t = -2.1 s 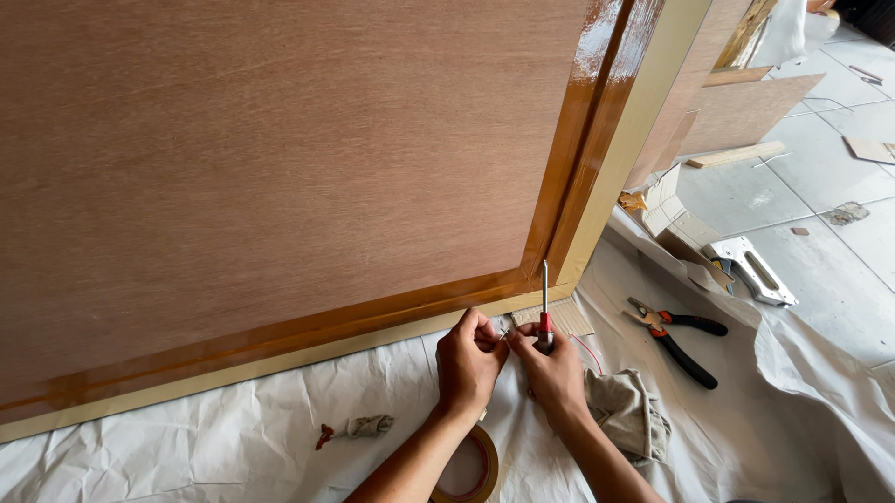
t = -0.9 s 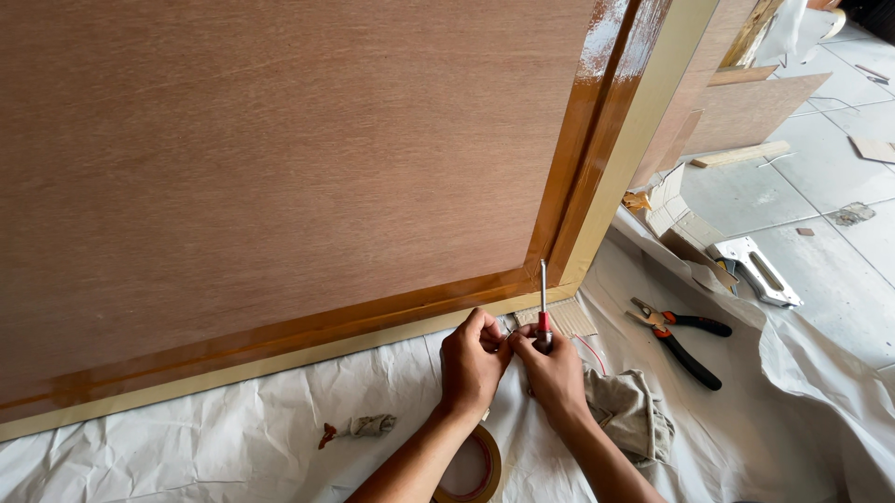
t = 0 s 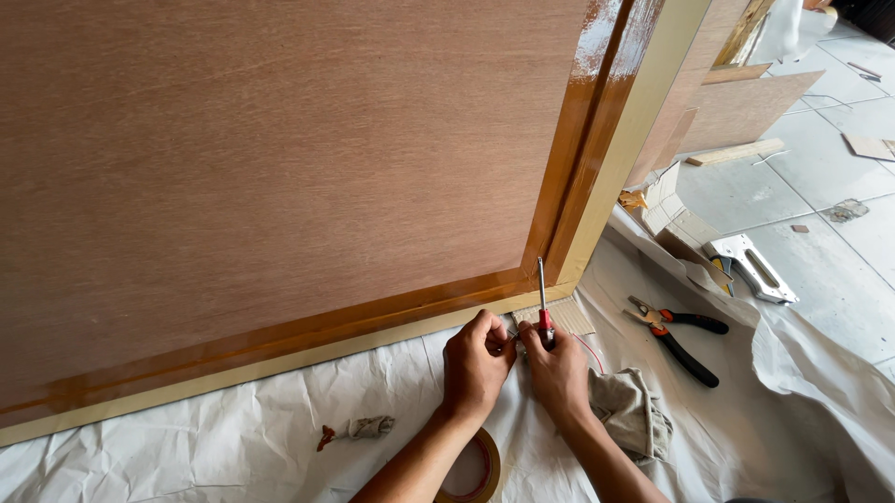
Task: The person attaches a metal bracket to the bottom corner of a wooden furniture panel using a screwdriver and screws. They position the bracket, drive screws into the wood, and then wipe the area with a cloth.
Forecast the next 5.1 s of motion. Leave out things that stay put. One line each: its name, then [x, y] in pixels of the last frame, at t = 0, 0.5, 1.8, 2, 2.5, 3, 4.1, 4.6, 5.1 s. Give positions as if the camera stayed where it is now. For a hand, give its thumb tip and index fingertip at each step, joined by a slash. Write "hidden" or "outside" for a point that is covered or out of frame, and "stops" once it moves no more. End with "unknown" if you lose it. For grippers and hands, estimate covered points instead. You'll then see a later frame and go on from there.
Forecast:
screwdriver with clear and red handle: [544, 319] [543, 319] [536, 322] [534, 332] [504, 403] stops
small metal bracket with screw: [510, 335] [507, 331] [486, 314] [480, 308] [491, 311] [489, 315] [489, 314] [492, 313] [502, 318]
left hand: [508, 351]/[501, 351] [508, 345]/[499, 349] [479, 325]/[483, 317] [471, 324]/[471, 315] [477, 324]/[481, 322] [479, 329]/[478, 333] [478, 328]/[479, 330] [479, 328]/[481, 330] [491, 331]/[492, 333]
right hand: [526, 331]/[524, 352] [517, 344]/[521, 349] [529, 347]/[529, 334] [527, 353]/[536, 344] [538, 339]/[534, 336] [554, 334]/[585, 287] [555, 343]/[545, 288] [541, 350]/[536, 296] [536, 327]/[549, 287]

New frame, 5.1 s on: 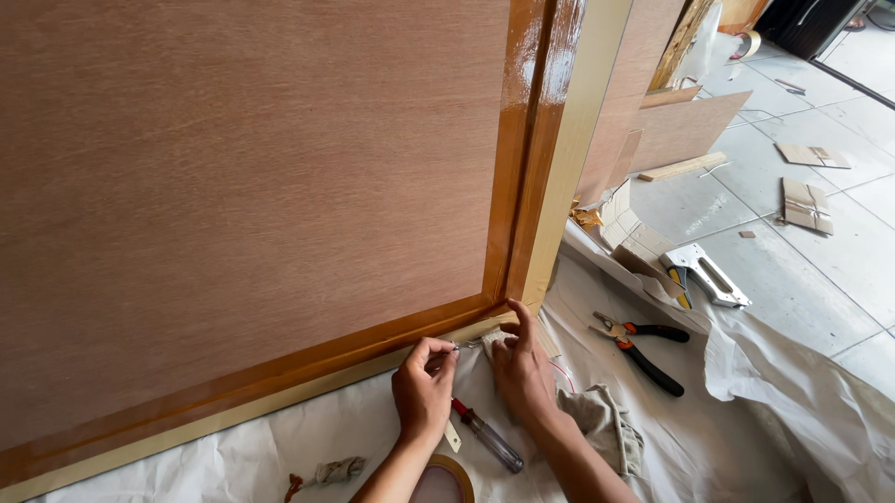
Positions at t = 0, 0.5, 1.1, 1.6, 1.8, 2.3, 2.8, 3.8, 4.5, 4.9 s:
screwdriver with clear and red handle: [477, 425] [477, 425] [477, 425] [477, 425] [477, 425] [477, 425] [477, 425] [473, 422] [531, 363] [517, 371]
small metal bracket with screw: [466, 345] [470, 349] [479, 351] [481, 334] [484, 334] stops
left hand: [455, 359]/[456, 361] [459, 362]/[461, 363] [471, 367]/[472, 368] [472, 345]/[472, 343] [477, 345]/[474, 343] [482, 342]/[480, 342] stops
right hand: [501, 351]/[511, 310] [521, 361]/[504, 311] [487, 364]/[488, 350] [491, 345]/[501, 341] [495, 344]/[504, 340] [504, 341]/[508, 338] [506, 337]/[509, 335] [483, 482]/[487, 421] [565, 392]/[553, 394] [559, 421]/[531, 382]

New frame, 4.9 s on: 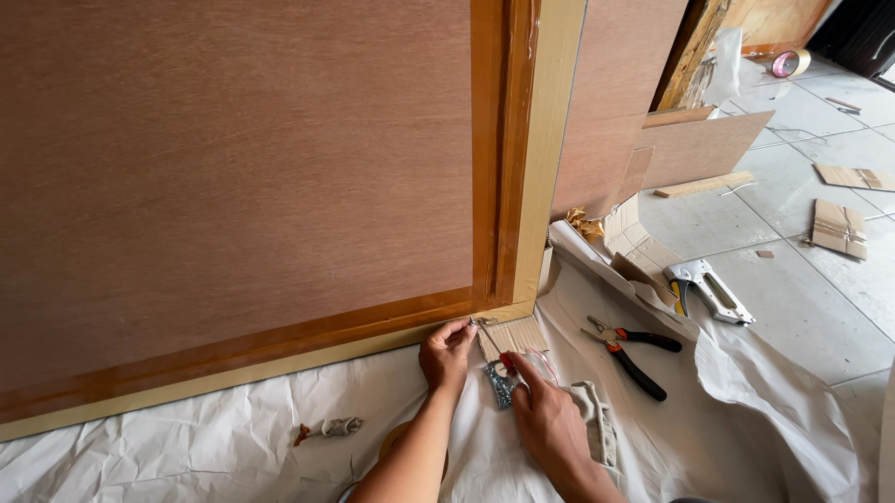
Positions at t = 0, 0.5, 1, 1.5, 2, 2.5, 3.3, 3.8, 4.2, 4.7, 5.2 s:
right hand: [526, 398]/[508, 365] [522, 398]/[505, 366] [519, 395]/[500, 368] [504, 409]/[502, 378] [499, 405]/[493, 365] [500, 405]/[494, 363] [504, 408]/[505, 366] [500, 398]/[492, 359] [503, 405]/[496, 364] stops

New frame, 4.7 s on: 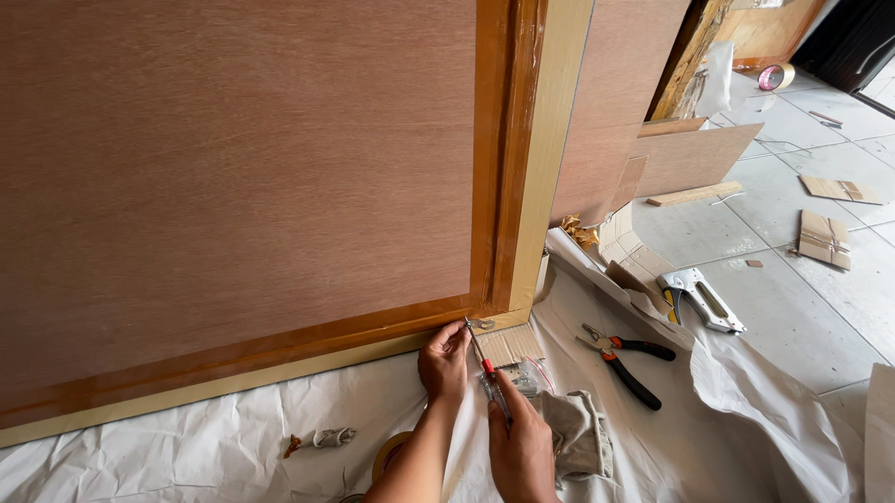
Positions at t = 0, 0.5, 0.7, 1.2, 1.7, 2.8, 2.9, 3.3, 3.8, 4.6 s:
right hand: [498, 414]/[500, 378] [500, 415]/[501, 382] [498, 412]/[500, 381] [530, 383]/[517, 413] [492, 409]/[497, 380] [512, 378]/[491, 375] [522, 378]/[503, 403] [493, 412]/[489, 371] [493, 430]/[516, 405] [501, 414]/[491, 373]

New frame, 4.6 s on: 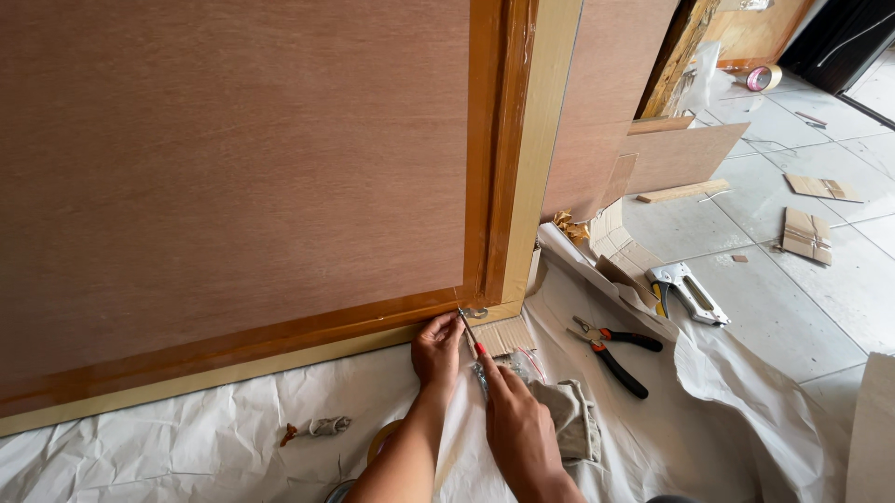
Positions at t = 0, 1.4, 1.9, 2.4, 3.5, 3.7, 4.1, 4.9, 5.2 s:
right hand: [494, 400]/[484, 361] [508, 385]/[512, 398] [504, 384]/[504, 370] [472, 406]/[477, 362] [499, 403]/[486, 355] [502, 380]/[501, 375] [505, 409]/[489, 358] [515, 414]/[482, 363] [485, 389]/[497, 383]

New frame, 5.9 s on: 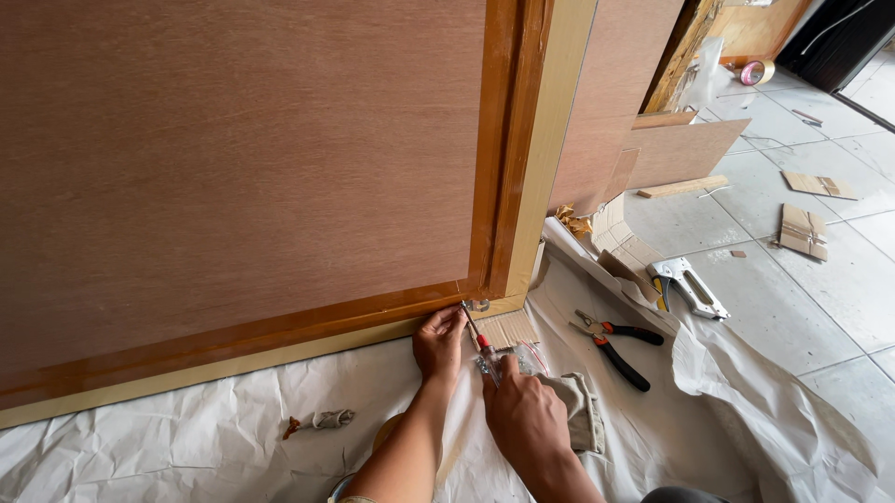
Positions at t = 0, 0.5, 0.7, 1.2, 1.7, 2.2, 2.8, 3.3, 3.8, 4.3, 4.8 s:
screwdriver with clear and red handle: [485, 345] [477, 346] [483, 347] [484, 342] [483, 347] [473, 347] [474, 348] [472, 342] [473, 343] [472, 358] [477, 352]
small metal bracket with screw: [477, 305] [476, 310] [476, 310] [476, 308] [475, 311] [474, 310] [459, 312] stops
left hand: [464, 317]/[463, 311] [465, 315]/[465, 311] [465, 317]/[465, 310] [465, 315]/[465, 311] [472, 315]/[466, 310] [462, 319]/[462, 313] [480, 342]/[486, 358] [479, 347]/[486, 364] [488, 352]/[494, 362] [480, 344]/[495, 352] [486, 341]/[498, 351]
right hand: [488, 385]/[508, 392] [485, 360]/[477, 366] [489, 386]/[496, 371] [499, 355]/[472, 351] [489, 389]/[497, 366] [477, 374]/[478, 389] [478, 365]/[487, 378] [477, 372]/[475, 388] [475, 379]/[479, 391] [485, 364]/[473, 376] [482, 375]/[481, 390]

